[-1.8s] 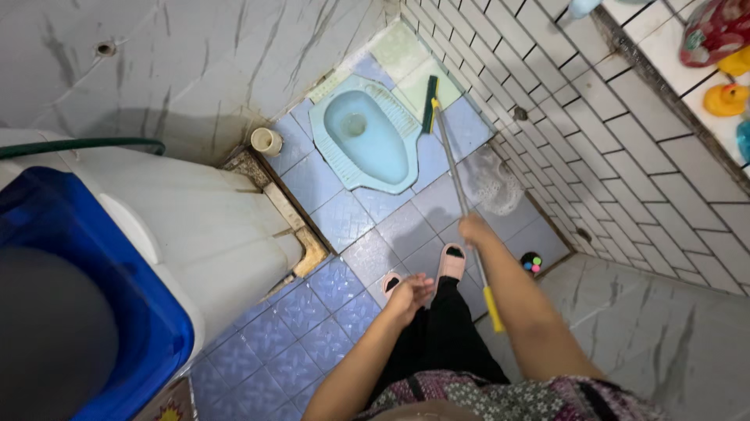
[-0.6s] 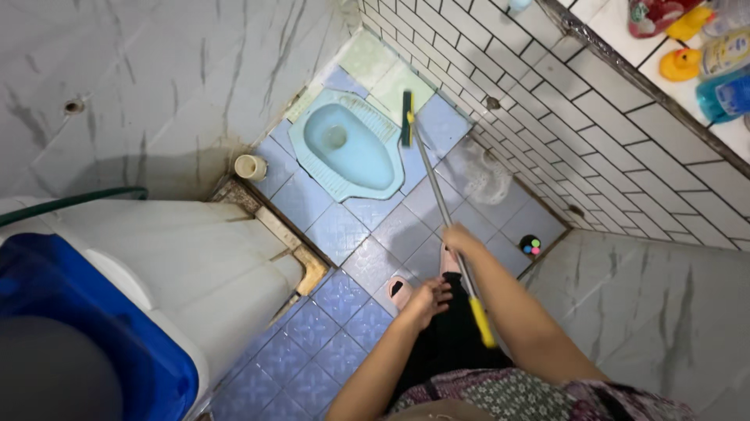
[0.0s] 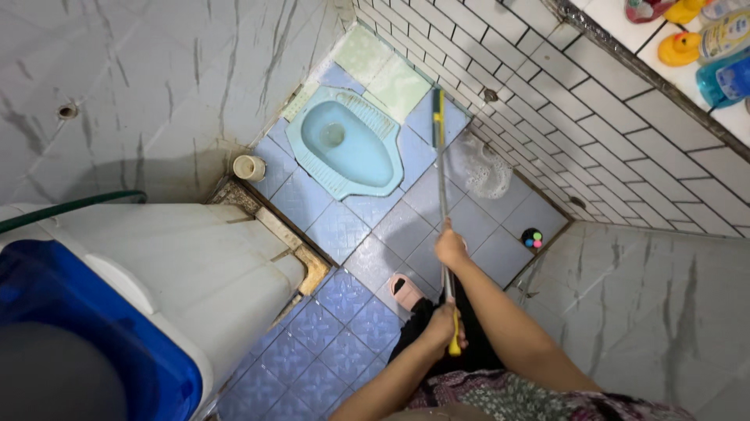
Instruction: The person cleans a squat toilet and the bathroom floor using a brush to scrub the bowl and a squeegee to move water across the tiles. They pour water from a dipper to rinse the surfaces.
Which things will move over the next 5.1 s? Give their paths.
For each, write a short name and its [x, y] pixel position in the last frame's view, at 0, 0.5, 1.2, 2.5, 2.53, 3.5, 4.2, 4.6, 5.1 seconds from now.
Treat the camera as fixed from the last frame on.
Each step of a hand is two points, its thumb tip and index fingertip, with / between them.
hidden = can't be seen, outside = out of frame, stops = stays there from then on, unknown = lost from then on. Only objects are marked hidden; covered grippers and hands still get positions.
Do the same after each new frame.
long-handled green and yellow scrub brush: [444, 210] [430, 222] [428, 222] [327, 233] [325, 241] [311, 346] [327, 349] [310, 345] [300, 336]
light blue plastic water dipper: outside outside outside outside outside [318, 148] [346, 158] [368, 181] [371, 180]
left hand: [450, 297]/[460, 315] [442, 319]/[438, 328] [437, 325]/[432, 325] [363, 287]/[359, 283] [361, 293]/[357, 289] [357, 359]/[358, 358] [365, 362]/[366, 361] [354, 354]/[357, 356] [342, 356]/[343, 356]
right hand: [443, 242]/[448, 220] [427, 248]/[435, 227] [423, 226]/[421, 218] outside outside [336, 159]/[342, 163] [373, 166]/[374, 172] [387, 192]/[391, 193] [393, 193]/[397, 195]

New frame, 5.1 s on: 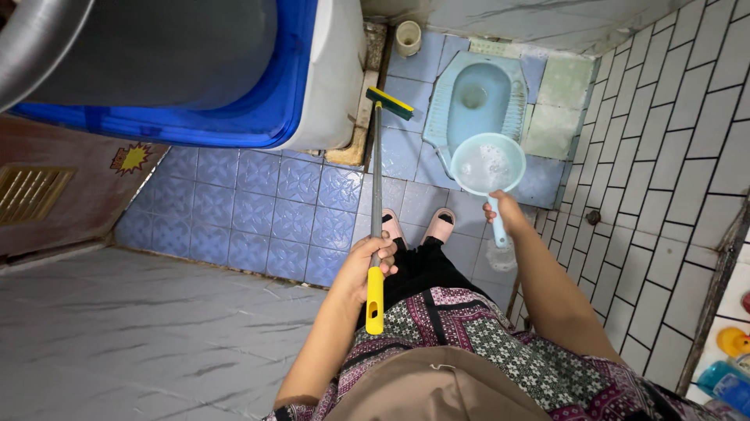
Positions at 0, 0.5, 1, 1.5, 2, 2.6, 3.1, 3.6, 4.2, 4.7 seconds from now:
long-handled green and yellow scrub brush: [377, 199] [409, 195] [437, 190] [443, 181] [468, 171] [446, 179] [419, 180] [420, 191] [423, 175] [439, 162]
light blue plastic water dipper: [487, 167] [544, 200] [553, 188] [644, 187] outside hidden hidden hidden hidden hidden
left hand: [386, 239]/[385, 239] [415, 233]/[413, 234] [436, 231]/[435, 231] [444, 219]/[441, 219] [459, 209]/[456, 212] [446, 215]/[442, 220] [424, 221]/[430, 229] [425, 255]/[418, 255] [426, 247]/[419, 243] [439, 218]/[434, 214]
right hand: [490, 192]/[488, 195] [537, 223]/[526, 222] [537, 205]/[537, 206] [618, 220]/[619, 217] outside unknown

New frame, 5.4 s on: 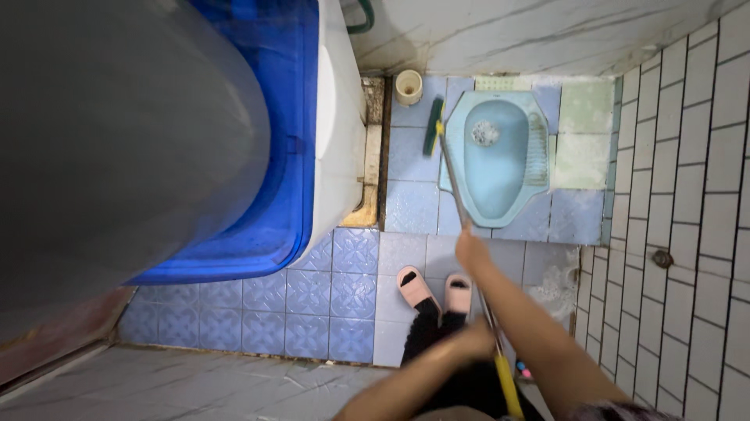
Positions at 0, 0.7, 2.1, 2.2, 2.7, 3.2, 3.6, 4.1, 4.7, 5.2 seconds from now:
long-handled green and yellow scrub brush: [469, 240] [467, 279] [435, 271] [431, 255] [434, 263] [433, 274] [466, 263] [474, 246] [469, 263] [464, 226]
left hand: [507, 330]/[495, 326] [533, 379]/[530, 371] [462, 352]/[475, 360] [458, 330]/[469, 337] [481, 360]/[453, 336] [493, 391]/[458, 361] [509, 375]/[480, 338] [518, 326]/[490, 279] [508, 371]/[469, 322] [468, 275]/[470, 272]
right hand: [464, 237]/[471, 222] [467, 283]/[469, 265] [434, 285]/[438, 267] [431, 265]/[433, 252] [438, 279]/[440, 255] [441, 292]/[441, 271] [457, 251]/[460, 241] [467, 237]/[470, 236] [464, 266]/[466, 250] [475, 267]/[473, 252]

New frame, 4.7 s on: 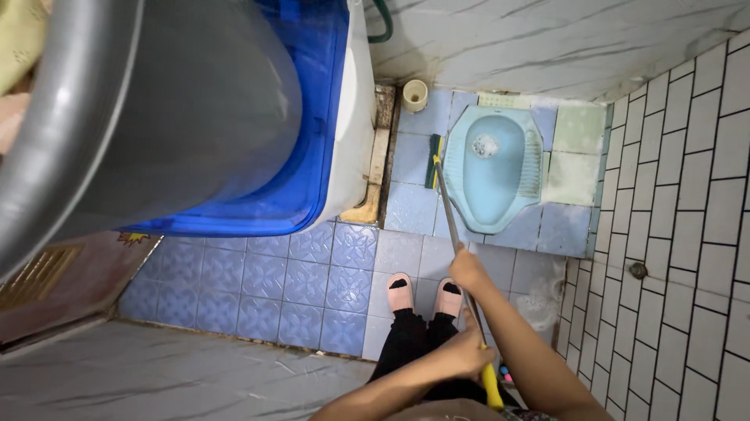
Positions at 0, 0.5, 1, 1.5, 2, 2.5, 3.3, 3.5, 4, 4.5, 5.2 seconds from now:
long-handled green and yellow scrub brush: [461, 251] [459, 216] [465, 252] [469, 216] [437, 230] [414, 275] [398, 277] [409, 323] [424, 285] [437, 207] [414, 166]
left hand: [488, 345]/[457, 302] [459, 259]/[461, 258] [470, 263]/[450, 232] [468, 230]/[450, 202] [443, 252]/[434, 225] [427, 296]/[423, 295] [413, 311]/[410, 289] [423, 348]/[422, 315] [433, 316]/[430, 274] [446, 243]/[438, 206] [371, 200]/[382, 196]
right hand: [456, 256]/[459, 242] [466, 251]/[466, 241] [480, 329]/[481, 304] [476, 288]/[480, 267] [436, 310]/[440, 292] [426, 350]/[428, 333] [405, 358]/[410, 334] [412, 397]/[417, 368] [415, 360]/[425, 339] [430, 277]/[440, 262] [390, 208]/[378, 209]

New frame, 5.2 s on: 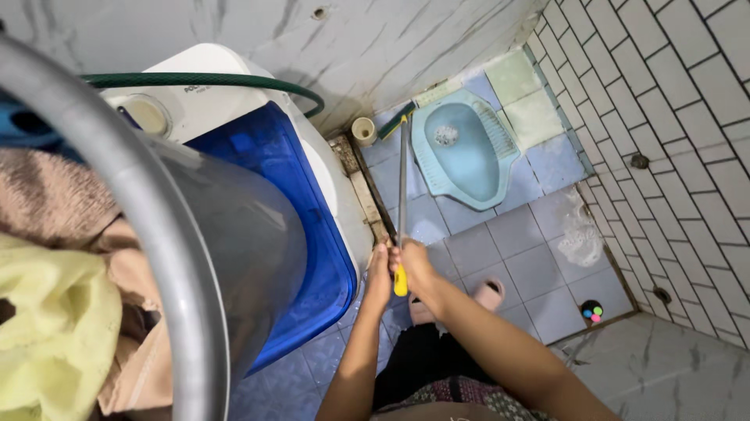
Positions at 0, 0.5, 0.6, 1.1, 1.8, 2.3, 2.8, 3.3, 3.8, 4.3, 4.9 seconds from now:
long-handled green and yellow scrub brush: [403, 193] [403, 169] [409, 158] [427, 123] [474, 113] [413, 132] [429, 129] [407, 176] [467, 239] [466, 233] [466, 225]
left hand: [386, 242]/[392, 232] [397, 227]/[393, 213] [394, 227]/[390, 214] [405, 173]/[400, 168] [436, 172]/[433, 168] [386, 186]/[381, 179] [409, 192]/[401, 183] [421, 256]/[407, 241] [480, 310]/[474, 298] [441, 288]/[437, 275] [421, 268]/[414, 252]
right hand: [404, 237]/[395, 245] [396, 203]/[391, 204] [395, 192]/[401, 182] [408, 157]/[407, 152] [448, 143]/[453, 135] [400, 160]/[407, 151] [418, 159]/[422, 150] [406, 203]/[408, 193] [476, 260]/[481, 242] [480, 251]/[483, 237] [481, 250]/[483, 254]

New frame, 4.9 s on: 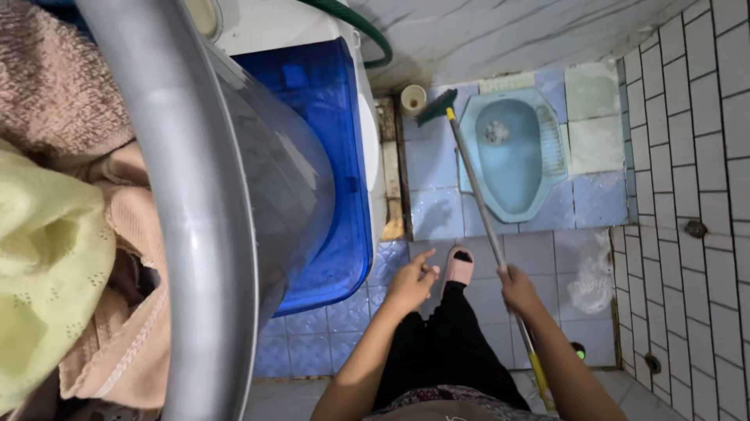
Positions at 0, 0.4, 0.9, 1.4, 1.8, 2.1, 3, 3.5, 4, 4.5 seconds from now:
long-handled green and yellow scrub brush: [492, 237] [470, 228] [475, 226] [505, 266] [535, 294] [534, 264] [427, 207] [468, 223] [470, 268] [461, 269]
small cream plastic cup: [414, 99] [414, 99] [415, 100] [442, 144] [438, 167] stops
left hand: [437, 270]/[434, 251] [439, 255]/[435, 238] [443, 250]/[440, 235] [442, 252]/[440, 236] [448, 257]/[446, 240] [454, 259]/[455, 253] [434, 287]/[448, 291] [504, 328]/[513, 328] [449, 294]/[453, 286] [439, 298]/[444, 290]
right hand: [500, 268]/[499, 272] [488, 260]/[477, 268] [493, 254]/[478, 263] [528, 300]/[510, 304] [559, 323]/[550, 320] [553, 286]/[541, 280] [426, 226]/[429, 221] [471, 237]/[473, 215] [477, 292]/[480, 264] [468, 292]/[471, 263]

